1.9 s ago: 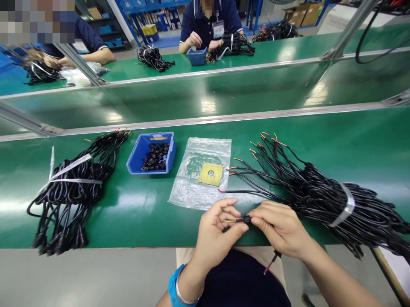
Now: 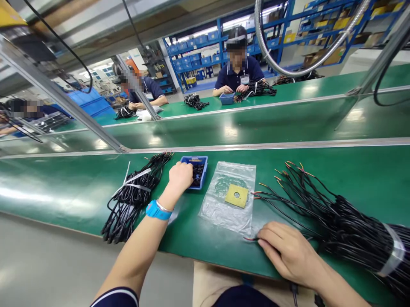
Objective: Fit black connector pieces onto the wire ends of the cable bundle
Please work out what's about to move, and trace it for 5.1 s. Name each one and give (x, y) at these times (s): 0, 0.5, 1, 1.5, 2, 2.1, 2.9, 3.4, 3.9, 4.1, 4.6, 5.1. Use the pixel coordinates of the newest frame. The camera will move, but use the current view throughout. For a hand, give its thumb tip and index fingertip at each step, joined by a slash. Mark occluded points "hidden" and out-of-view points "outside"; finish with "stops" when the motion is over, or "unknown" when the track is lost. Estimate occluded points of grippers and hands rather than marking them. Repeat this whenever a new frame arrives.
tied bundle of black cables: (352, 235) (360, 234) (368, 235) (369, 235) (367, 229) (363, 229) (354, 227) (353, 226) (354, 226) (355, 227) (360, 228) (365, 231)
black connector piece: hidden (214, 184) (234, 194) (240, 195) (245, 214) (247, 227) (248, 225) (247, 225) (248, 226) (250, 228) (256, 234) (259, 231)
left hand: (193, 175)/(195, 174) (217, 185)/(217, 181) (242, 201)/(233, 192) (239, 198)/(248, 190) (247, 216)/(248, 209) (250, 230)/(246, 222) (251, 229)/(246, 221) (249, 225)/(246, 220) (250, 227)/(247, 221) (253, 231)/(249, 224) (254, 237)/(259, 230) (259, 235)/(256, 223)
right hand: (263, 240)/(259, 242) (265, 240)/(260, 243) (265, 239)/(260, 242) (265, 239)/(261, 242) (278, 236)/(269, 229) (280, 235)/(271, 229) (271, 235)/(261, 230) (272, 236)/(261, 231) (272, 235)/(261, 231) (272, 235)/(263, 231) (275, 233)/(270, 235) (273, 236)/(267, 232)

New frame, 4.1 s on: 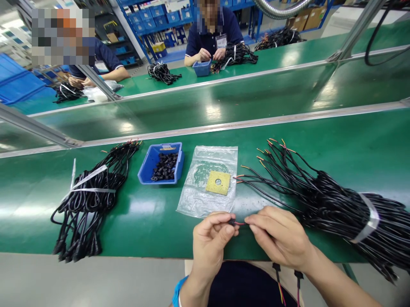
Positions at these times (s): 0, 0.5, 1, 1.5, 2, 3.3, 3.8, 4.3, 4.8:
tied bundle of black cables: (341, 210) (345, 209) (350, 211) (348, 209) stops
black connector piece: (231, 223) (238, 227) (241, 223) (243, 226) (248, 231) (252, 233) (255, 237) stops
left hand: (234, 226)/(230, 218) (236, 230)/(241, 224) (241, 227)/(238, 215) (248, 230)/(246, 220) (254, 236)/(253, 224) (262, 239)/(257, 234) (267, 241)/(260, 236) (268, 246)/(261, 230) (244, 236)/(237, 225)
right hand: (254, 226)/(245, 223) (258, 224)/(252, 226) (255, 228)/(249, 224) (260, 229)/(256, 236) (264, 231)/(263, 240) (264, 233)/(258, 237) (263, 233)/(258, 240) (266, 235)/(262, 241) (266, 236)/(262, 239)

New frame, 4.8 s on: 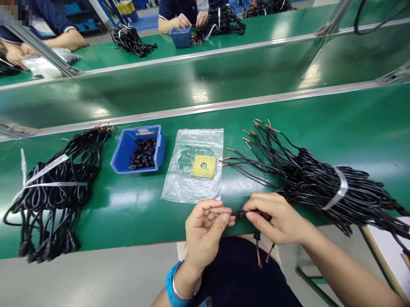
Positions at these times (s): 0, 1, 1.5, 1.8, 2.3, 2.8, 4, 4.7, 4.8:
tied bundle of black cables: (322, 182) (324, 180) (324, 184) (320, 188) (312, 186) (319, 185) (326, 183) (320, 180) (321, 180)
black connector piece: (242, 214) (261, 244) (261, 244) (261, 244) hidden hidden hidden hidden hidden
black connector piece: hidden hidden hidden hidden hidden (159, 176) (213, 202) (215, 202) (219, 204)
left hand: (228, 215)/(222, 206) (251, 227)/(265, 220) (244, 229)/(251, 226) (218, 209)/(216, 197) (146, 152)/(148, 150) (165, 175)/(156, 172) (215, 205)/(209, 199) (218, 206)/(214, 200) (222, 209)/(219, 202)
right hand: (249, 213)/(246, 216) (280, 207)/(265, 206) (250, 184)/(242, 176) (239, 197)/(234, 194) (238, 212)/(235, 218) (240, 203)/(238, 209) (246, 200)/(240, 199) (241, 201)/(236, 202) (239, 203)/(234, 204)

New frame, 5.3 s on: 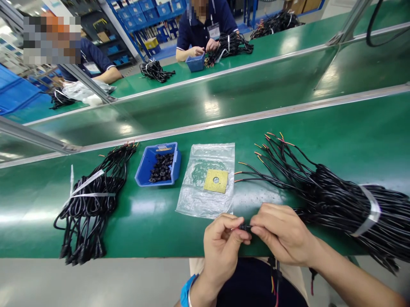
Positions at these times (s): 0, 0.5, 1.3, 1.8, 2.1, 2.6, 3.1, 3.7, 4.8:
black connector piece: (244, 227) (245, 227) (250, 230) (250, 225) (248, 229) (250, 230) (249, 229) (252, 229) (253, 229)
left hand: (247, 231)/(246, 225) (250, 230)/(250, 227) (251, 234)/(255, 231) (250, 230)/(249, 226) (251, 232)/(252, 229) (250, 231)/(255, 232) (251, 231)/(253, 227) (256, 234)/(255, 229) (241, 229)/(237, 214)
right hand: (254, 227)/(253, 233) (254, 227)/(254, 236) (257, 230)/(264, 246) (257, 226)/(252, 231) (257, 228)/(258, 241) (256, 229)/(263, 244) (256, 226)/(256, 237) (256, 223)/(256, 231) (262, 227)/(257, 229)

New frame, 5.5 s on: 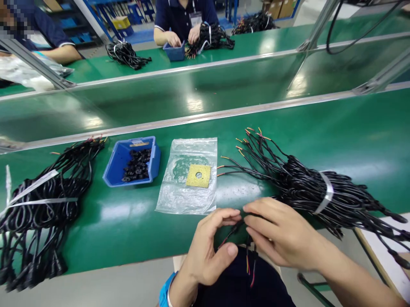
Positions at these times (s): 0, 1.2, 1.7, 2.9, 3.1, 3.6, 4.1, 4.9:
tied bundle of black cables: (310, 188) (324, 211) (323, 209) (307, 199) (315, 200) (320, 204) (320, 208) (321, 201)
black connector piece: hidden hidden hidden (157, 175) (194, 177) (204, 192) (215, 211) (219, 213)
left hand: (240, 248)/(242, 213) (233, 199)/(238, 184) (222, 223)/(231, 215) (162, 179)/(160, 172) (193, 180)/(200, 174) (204, 176)/(214, 162) (219, 217)/(215, 206) (220, 217)/(220, 207)
right hand: (258, 225)/(250, 225) (255, 202)/(255, 209) (234, 216)/(234, 216) (236, 213)/(233, 216) (236, 212)/(234, 216) (237, 213)/(233, 215) (239, 216)/(234, 218) (239, 212)/(234, 215)

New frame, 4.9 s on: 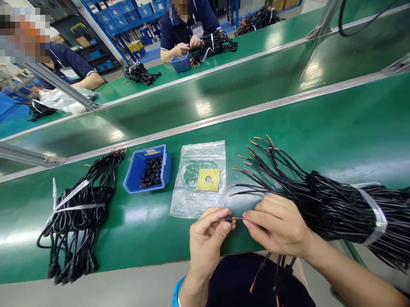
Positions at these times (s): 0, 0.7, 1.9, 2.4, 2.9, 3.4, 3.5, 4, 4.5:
black connector piece: (229, 218) (242, 223) (251, 227) (249, 224) (253, 226) (252, 228) (253, 227) (259, 263) hidden
left hand: (230, 222)/(229, 212) (244, 226)/(244, 219) (251, 230)/(253, 222) (251, 227)/(251, 221) (253, 235)/(243, 212) (247, 232)/(243, 216) (248, 232)/(243, 216) (243, 242)/(259, 229) (283, 259)/(273, 213)
right hand: (250, 218)/(245, 221) (259, 221)/(252, 224) (262, 225)/(257, 231) (259, 222)/(250, 221) (262, 224)/(255, 227) (262, 227)/(256, 230) (262, 228)/(257, 231) (279, 251)/(267, 256) (281, 215)/(275, 216)

